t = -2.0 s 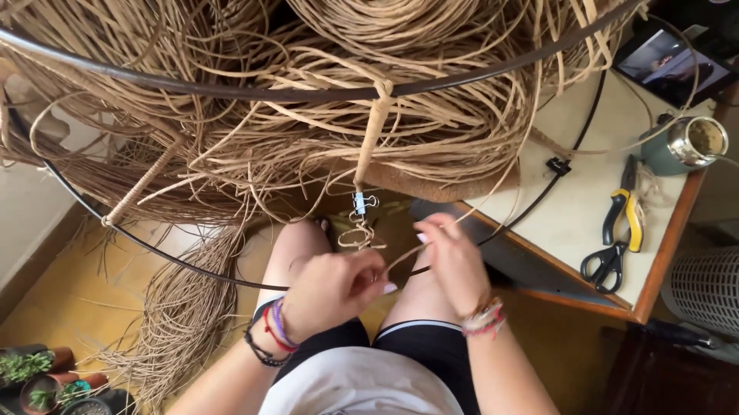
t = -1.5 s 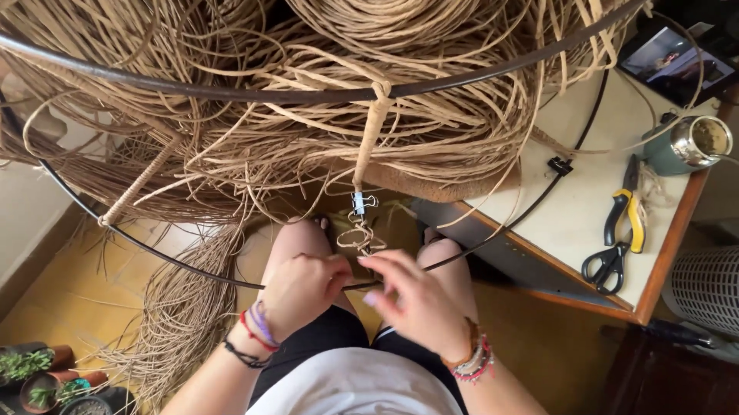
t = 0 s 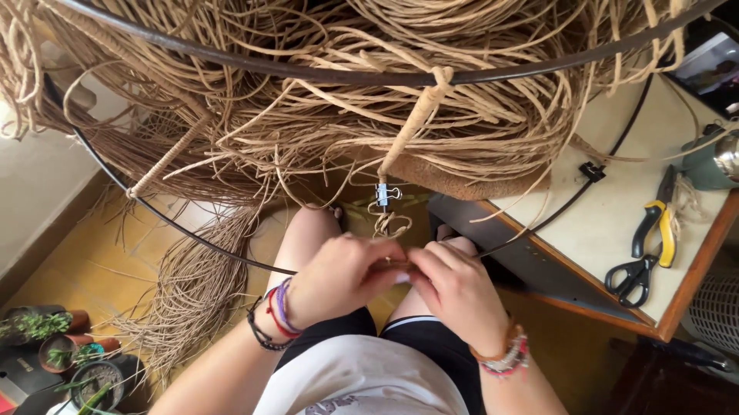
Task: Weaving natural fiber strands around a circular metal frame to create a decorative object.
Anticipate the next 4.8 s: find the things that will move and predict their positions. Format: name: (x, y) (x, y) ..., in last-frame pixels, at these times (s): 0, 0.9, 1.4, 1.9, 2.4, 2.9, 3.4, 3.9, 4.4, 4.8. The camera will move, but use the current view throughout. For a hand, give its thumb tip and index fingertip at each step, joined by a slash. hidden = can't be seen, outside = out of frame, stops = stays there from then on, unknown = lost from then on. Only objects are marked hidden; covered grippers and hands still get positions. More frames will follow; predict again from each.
tan fiber strand: (393, 256) (406, 239) (415, 231) (410, 234) (422, 230) (392, 241) (387, 264) (402, 244) (394, 227) (388, 226)
left hand: (397, 279)/(397, 271) (399, 262)/(399, 254) (396, 254)/(385, 255) (405, 262)/(403, 255) (392, 259)/(415, 227) (375, 276)/(359, 268) (371, 281)/(378, 268) (389, 250)/(388, 234) (388, 248)/(383, 221) (412, 255)/(399, 258)
right hand: (412, 273)/(409, 257) (427, 245)/(419, 236) (440, 239)/(451, 206) (414, 257)/(406, 241) (462, 222)/(460, 211) (443, 237)/(445, 214) (409, 268)/(396, 253) (427, 247)/(434, 218) (418, 231)/(415, 224) (414, 253)/(408, 224)

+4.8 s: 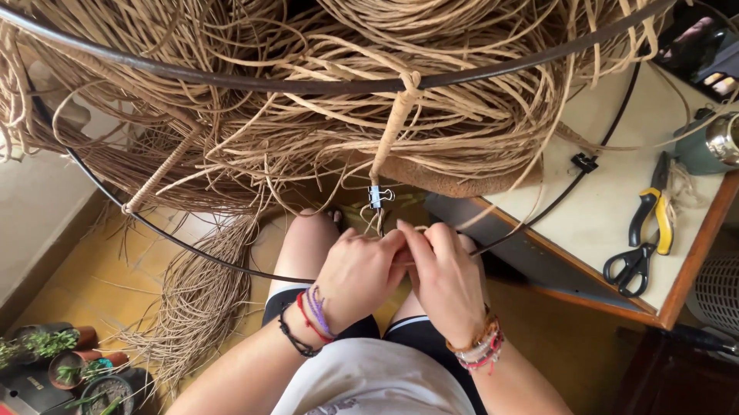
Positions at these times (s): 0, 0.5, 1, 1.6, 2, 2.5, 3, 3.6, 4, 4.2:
tan fiber strand: (381, 228) (404, 237) (393, 239) (376, 230) (396, 237) (402, 237) (405, 236) (386, 245) (413, 235) (388, 248)
left hand: (406, 256)/(394, 260) (403, 252)/(391, 252) (376, 257)/(356, 265) (396, 264)/(388, 264) (396, 252)/(387, 256) (390, 250)/(383, 249) (386, 242)/(378, 245) (368, 229)/(364, 237) (390, 219)/(386, 251) (384, 242)/(366, 240)
right hand: (409, 254)/(401, 226) (420, 233)/(415, 227) (419, 239)/(412, 234) (405, 260)/(397, 239) (403, 257)/(399, 242) (419, 234)/(414, 224) (418, 234)/(419, 231) (429, 233)/(432, 211) (441, 232)/(445, 201) (445, 235)/(435, 213)

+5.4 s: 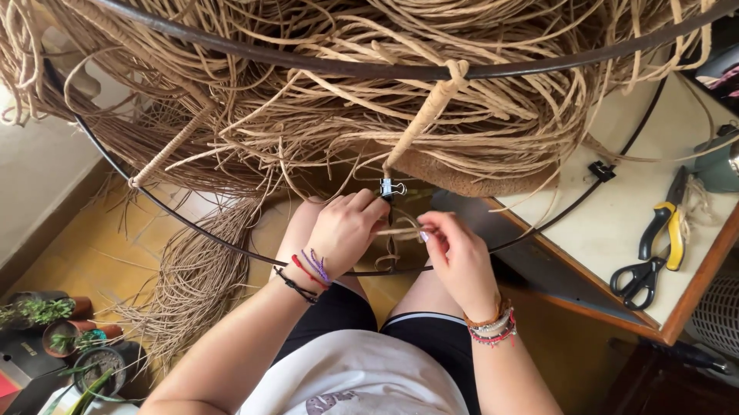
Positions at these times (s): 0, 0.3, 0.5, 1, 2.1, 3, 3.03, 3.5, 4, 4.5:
tan fiber strand: (402, 232) (409, 260) (412, 245) (410, 231) (409, 218) (419, 240) (421, 241) (420, 226) (414, 243) (406, 248)
left hand: (381, 230)/(377, 214) (390, 250)/(388, 240) (412, 264)/(405, 258) (412, 262)/(403, 270) (402, 239)/(391, 240) (409, 252)/(406, 247) (406, 249)/(402, 247) (392, 241)/(389, 244) (398, 246)/(391, 247) (406, 229)/(402, 218)
right hand: (428, 238)/(420, 220) (440, 251)/(431, 214) (423, 262)/(418, 241) (423, 243)/(417, 229) (418, 241)/(428, 203) (439, 242)/(425, 225) (442, 237)/(432, 224) (452, 224)/(463, 223) (421, 249)/(417, 224) (433, 241)/(449, 210)

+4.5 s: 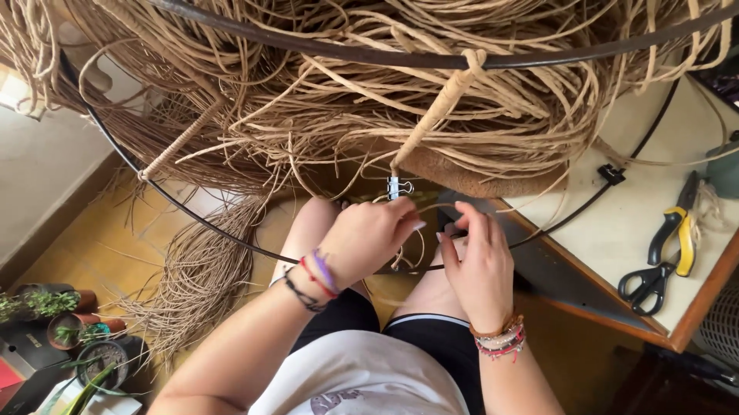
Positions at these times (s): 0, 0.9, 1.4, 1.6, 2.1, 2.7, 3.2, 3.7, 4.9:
tan fiber strand: (413, 244) (407, 251) (422, 230) (419, 234) (416, 243) (413, 233) (428, 238) (425, 221) (409, 228)
left hand: (414, 225)/(410, 215) (419, 262)/(410, 241) (408, 242)/(396, 243) (407, 257)/(385, 266) (385, 261)/(376, 275) (418, 251)/(406, 254) (403, 250)/(400, 262) (398, 231)/(390, 242) (357, 224)/(359, 243)
right hand: (440, 238)/(457, 207) (417, 257)/(416, 260) (430, 256)/(438, 210) (455, 249)/(441, 235) (442, 230)/(438, 226) (418, 253)/(415, 224) (453, 222)/(454, 219) (445, 228)/(451, 191) (463, 217)/(452, 212)

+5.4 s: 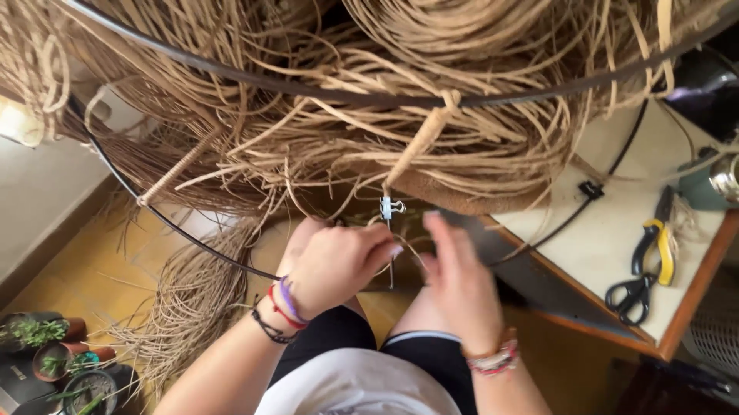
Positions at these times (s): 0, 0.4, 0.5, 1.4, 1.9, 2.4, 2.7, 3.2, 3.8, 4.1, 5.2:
light blue binder clip: (388, 207) (388, 207) (388, 207) (388, 207) (388, 207) (388, 207) (388, 207) (388, 207) (391, 208) (418, 203) (399, 182)
tan fiber strand: (408, 246) (403, 244) (412, 256) (412, 234) (400, 246) (404, 262) (412, 249) (407, 248) (369, 255) (363, 250) (412, 222)
left hand: (390, 250)/(380, 253) (400, 258)/(391, 256) (399, 260)/(388, 263) (384, 257)/(379, 253) (395, 270)/(383, 266) (387, 265)/(380, 263) (383, 262)/(378, 256) (378, 235)/(376, 226) (372, 224)/(371, 223) (369, 221)/(367, 222) (423, 313)/(443, 299)
right hand: (429, 263)/(429, 216) (406, 262)/(405, 222) (430, 261)/(417, 249) (437, 242)/(442, 210) (411, 269)/(404, 260) (413, 276)/(403, 248) (444, 250)/(432, 241) (430, 246)/(424, 246) (403, 211)/(404, 214) (425, 213)/(429, 211) (430, 227)/(416, 217)

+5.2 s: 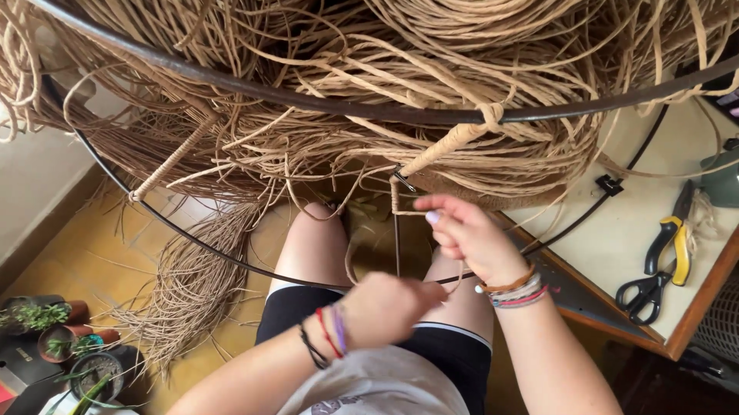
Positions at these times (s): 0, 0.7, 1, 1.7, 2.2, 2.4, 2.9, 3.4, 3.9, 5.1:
tan fiber strand: (413, 214) (401, 264) (428, 221) (405, 235) (364, 243) (384, 273) (396, 257) (390, 239) (397, 240) (393, 251)
left hand: (423, 311)/(444, 296) (391, 218)/(388, 217) (392, 210)/(390, 230) (402, 309)/(405, 313) (298, 173)/(269, 148) (332, 241)/(304, 218) (386, 234)/(380, 201) (316, 216)/(310, 215) (386, 210)/(381, 214) (328, 245)/(321, 240)
right hand: (431, 219)/(417, 208) (423, 212)/(426, 217) (469, 225)/(463, 221) (408, 226)/(384, 222) (410, 220)/(398, 222) (403, 217)/(398, 211) (400, 228)/(396, 219) (423, 210)/(421, 217) (405, 214)/(403, 221) (422, 215)/(420, 227)

